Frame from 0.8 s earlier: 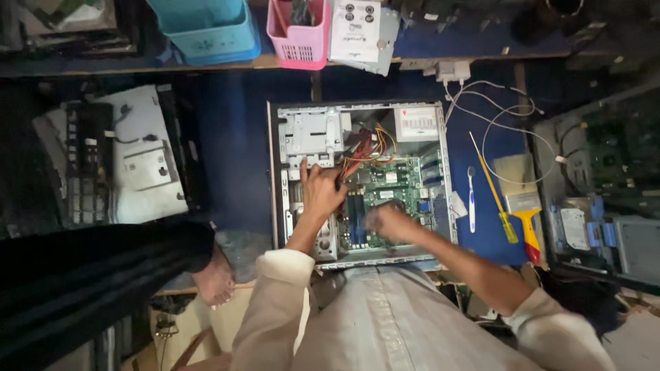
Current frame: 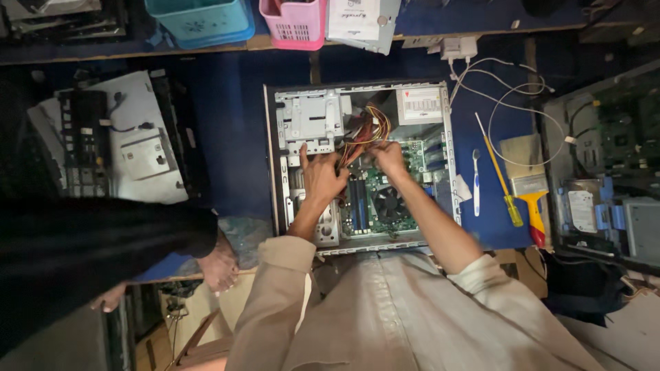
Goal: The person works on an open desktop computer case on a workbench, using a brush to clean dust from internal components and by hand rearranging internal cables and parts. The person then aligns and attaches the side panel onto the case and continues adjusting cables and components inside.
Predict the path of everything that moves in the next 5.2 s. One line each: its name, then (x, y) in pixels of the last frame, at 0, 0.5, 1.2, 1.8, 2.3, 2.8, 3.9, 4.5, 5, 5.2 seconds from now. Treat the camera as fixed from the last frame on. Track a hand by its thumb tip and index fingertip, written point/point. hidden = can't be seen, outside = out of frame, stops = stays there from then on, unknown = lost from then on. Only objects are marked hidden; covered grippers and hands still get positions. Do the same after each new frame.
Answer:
small cleaning brush: (372, 151) (376, 158) (379, 157) (382, 156) (389, 162) (412, 144) hidden (404, 161) (415, 144) (415, 153)
right hand: (363, 144)/(362, 144) (373, 151)/(373, 142) (409, 151)/(413, 153) (382, 156)/(377, 152) (388, 167)/(390, 166) (419, 155)/(420, 155) (411, 145)/(410, 146) (413, 170)/(410, 171) (423, 156)/(426, 155) (423, 169)/(425, 167)

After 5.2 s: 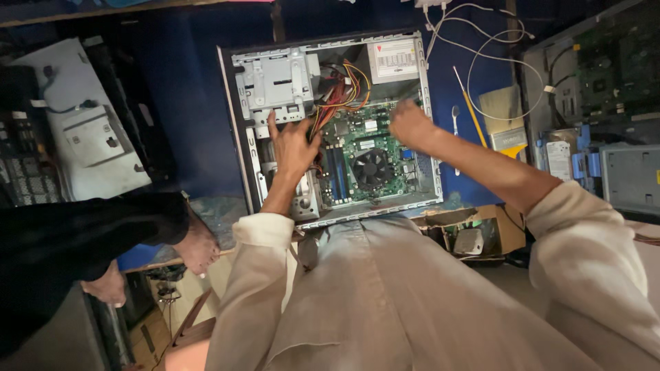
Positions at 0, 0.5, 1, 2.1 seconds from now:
small cleaning brush: (393, 113) (393, 109) (397, 130) (390, 153)
right hand: (402, 131)/(404, 128) (405, 127)/(406, 126) (409, 152)/(409, 149) (402, 168)/(405, 165)

